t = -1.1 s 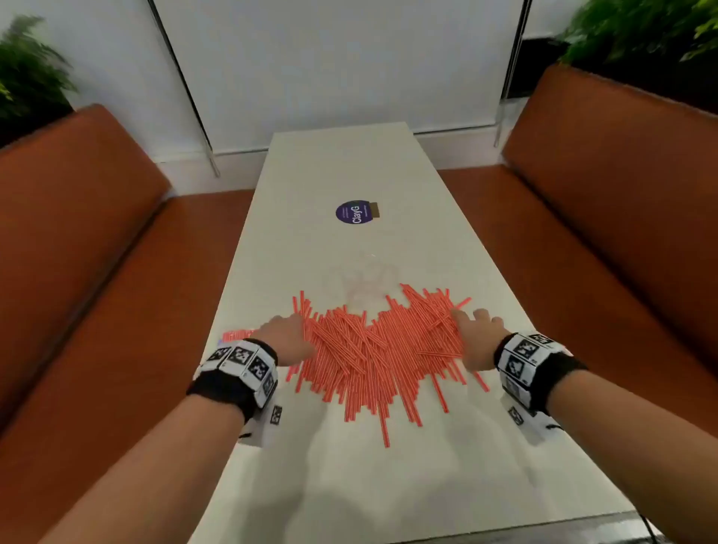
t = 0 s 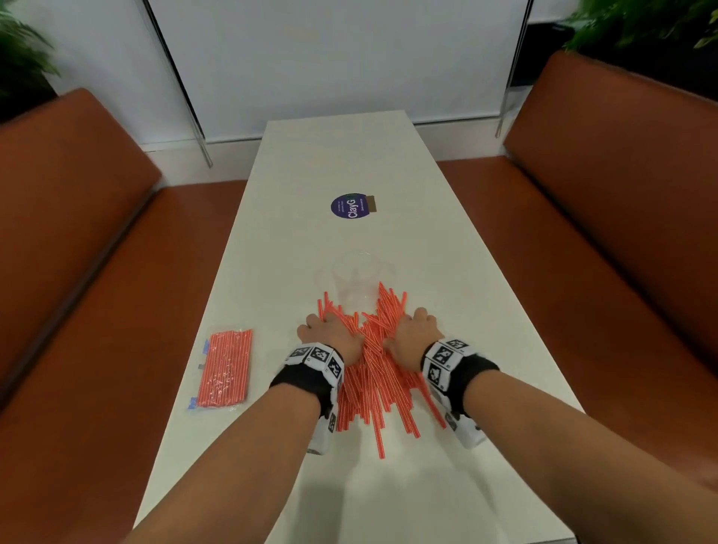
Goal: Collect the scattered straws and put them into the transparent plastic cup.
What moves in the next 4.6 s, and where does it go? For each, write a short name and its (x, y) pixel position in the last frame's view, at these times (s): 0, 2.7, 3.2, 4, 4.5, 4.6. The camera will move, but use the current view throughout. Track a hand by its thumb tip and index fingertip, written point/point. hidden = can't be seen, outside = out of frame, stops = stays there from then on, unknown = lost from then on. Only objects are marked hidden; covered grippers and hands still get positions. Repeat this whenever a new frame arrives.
bunch of red straws: hidden (372, 173) (361, 228) (370, 256) (391, 226) (391, 229)
small bunch of red straws: hidden (312, 304) (302, 286) (312, 218) (341, 220) (347, 235)
left hand: (361, 334)/(322, 318) (313, 323)/(307, 313) (306, 305)/(306, 297) (318, 228)/(319, 223) (352, 226)/(351, 217) (355, 232)/(355, 221)
right hand: (385, 335)/(410, 322) (366, 173)/(363, 175) (353, 231)/(351, 230) (381, 215)/(372, 217) (392, 211)/(384, 220) (388, 214)/(380, 223)

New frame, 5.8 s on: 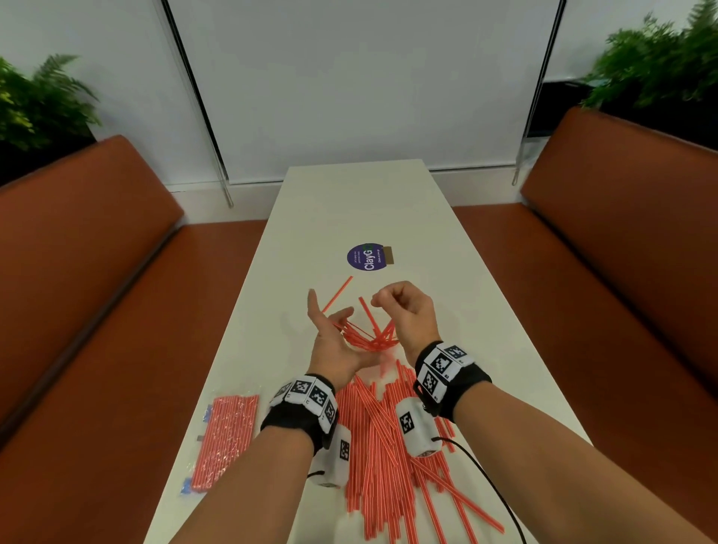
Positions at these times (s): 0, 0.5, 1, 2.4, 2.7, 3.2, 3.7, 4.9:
pile of loose red straws: (381, 449) (381, 449) (381, 449) (381, 449) (381, 449) (390, 443) (399, 451) (397, 451)
single red straw: (338, 294) (338, 294) (338, 294) (347, 290) (346, 327) hidden hidden hidden
left hand: (389, 357)/(313, 292) (392, 347)/(351, 291) (381, 321)/(368, 302) (330, 321)/(327, 315) (339, 365)/(333, 366) (387, 468)/(361, 404) (396, 431)/(385, 398) (359, 418)/(352, 416)
right hand: (381, 292)/(378, 297) (370, 309)/(371, 289) (377, 356)/(379, 301) (413, 392)/(435, 360) (400, 420)/(420, 369) (426, 478)/(415, 403) (434, 460)/(432, 437) (424, 405)/(420, 423)

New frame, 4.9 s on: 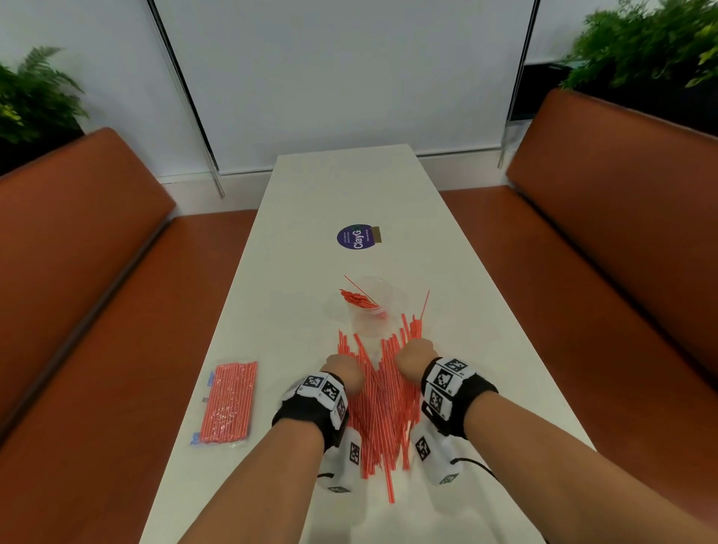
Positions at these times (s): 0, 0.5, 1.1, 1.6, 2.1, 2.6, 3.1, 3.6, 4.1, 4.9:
bunch of red straws: (414, 342) (419, 278) (376, 243) (363, 287) (365, 291) hidden hidden hidden hidden hidden
small bunch of red straws: (346, 361) (325, 347) (318, 329) (310, 314) (297, 276) (339, 255) (362, 267) (363, 279) hidden hidden
left hand: (349, 375)/(344, 376) (333, 346)/(334, 347) (320, 327)/(322, 316) (312, 312)/(317, 302) (296, 270)/(299, 260) (343, 248)/(350, 240) (373, 272)/(373, 261) (378, 258)/(362, 233) (355, 254)/(351, 256) (342, 263)/(316, 264)
right hand: (407, 361)/(404, 376) (412, 274)/(414, 273) (369, 245)/(370, 235) (356, 263)/(358, 268) (358, 330)/(374, 264) (349, 337)/(378, 285) (352, 332)/(370, 275) (345, 325)/(368, 279) (342, 319)/(370, 265) (346, 288)/(339, 265)

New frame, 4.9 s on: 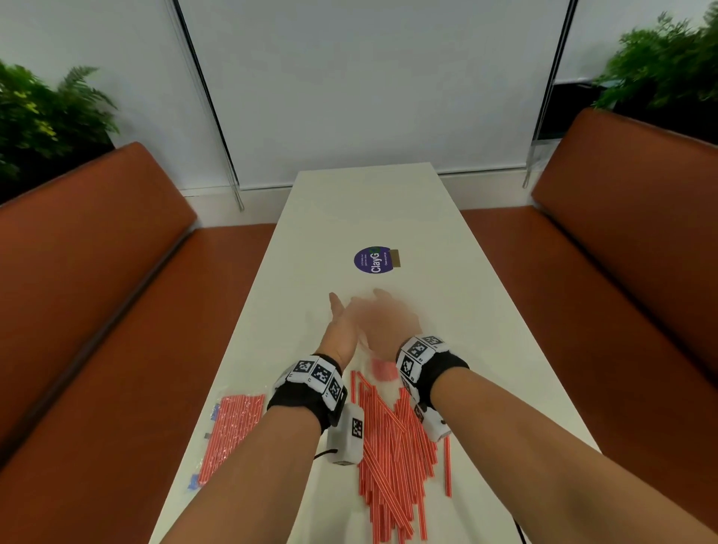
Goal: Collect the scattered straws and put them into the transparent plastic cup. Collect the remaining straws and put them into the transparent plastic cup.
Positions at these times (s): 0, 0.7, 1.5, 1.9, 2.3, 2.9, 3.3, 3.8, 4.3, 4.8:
pile of loose red straws: (394, 454) (388, 459) (391, 462) (391, 463) (386, 465) (380, 460) (368, 484) stops
thick bunch of red straws: hidden hidden hidden hidden hidden (381, 424) (384, 409) (401, 324) (422, 252) (403, 305)
left hand: (359, 296)/(331, 293) (360, 478)/(386, 406) (375, 450)/(373, 403) (376, 438)/(369, 438) (368, 436)/(364, 429) (375, 412)/(378, 414) (378, 411)/(372, 411) (374, 311)/(366, 314) (419, 365)/(348, 309) (421, 355)/(377, 319)
right hand: (361, 321)/(354, 296) (382, 498)/(406, 404) (419, 420)/(406, 407) (405, 448)/(414, 434) (380, 446)/(390, 432) (369, 425)/(362, 435) (371, 404)/(357, 414) (385, 310)/(378, 295) (412, 255)/(424, 243) (396, 306)/(402, 294)

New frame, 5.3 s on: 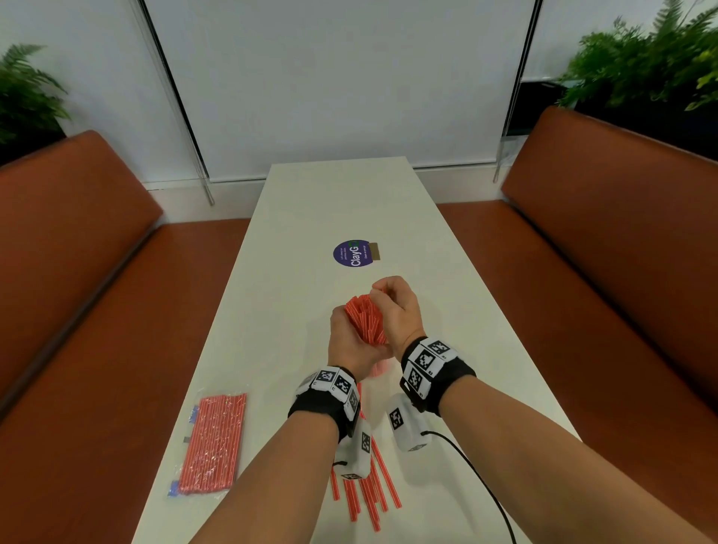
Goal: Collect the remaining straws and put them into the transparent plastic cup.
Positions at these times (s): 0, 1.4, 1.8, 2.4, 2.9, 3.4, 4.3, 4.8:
pile of loose red straws: (361, 480) (361, 480) (361, 480) (361, 480) (358, 467) (361, 467) (359, 419) (397, 287)
left hand: (400, 349)/(361, 312) (404, 362)/(376, 320) (400, 360)/(369, 326) (391, 367)/(357, 328) (332, 437)/(334, 458) (335, 445)/(342, 453) (314, 428)/(325, 431) (395, 368)/(341, 335)
right hand: (372, 293)/(371, 289) (359, 315)/(350, 289) (359, 321)/(360, 290) (385, 311)/(388, 278) (378, 445)/(385, 450) (362, 436)/(368, 412) (378, 426)/(379, 412) (384, 289)/(383, 290)

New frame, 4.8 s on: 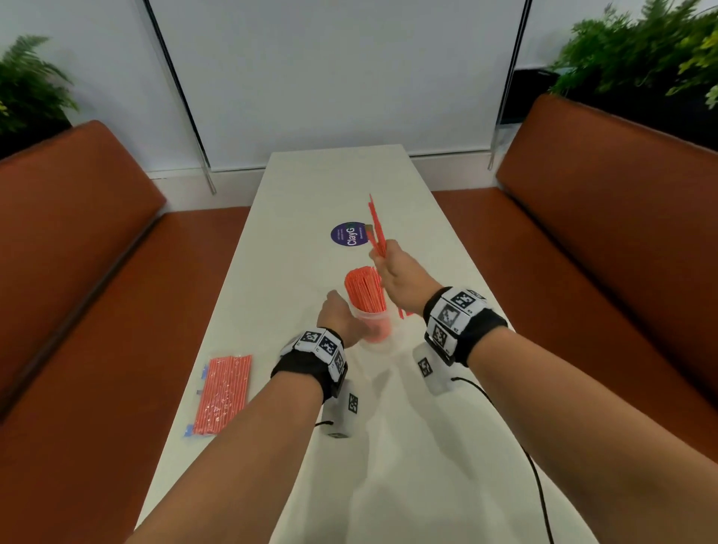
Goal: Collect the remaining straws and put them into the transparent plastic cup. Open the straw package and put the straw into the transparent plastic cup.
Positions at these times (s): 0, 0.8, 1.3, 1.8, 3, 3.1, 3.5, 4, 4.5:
clear plastic straw package: (222, 394) (222, 394) (222, 394) hidden (319, 363) (331, 357) (360, 343) (361, 338) (365, 350)
left hand: (386, 326)/(338, 300) (395, 320)/(366, 285) (392, 323)/(371, 291) (256, 359)/(238, 352) (319, 383)/(329, 366) (335, 385)/(338, 359) (372, 363)/(365, 337) (367, 356)/(358, 312) (371, 356)/(374, 340)
right hand: (374, 253)/(374, 256) (377, 258)/(376, 253) (352, 293)/(352, 270) (310, 334)/(292, 319) (335, 339)/(336, 337) (348, 332)/(345, 330) (370, 324)/(369, 341) (365, 336)/(361, 350) (357, 312)/(357, 306)

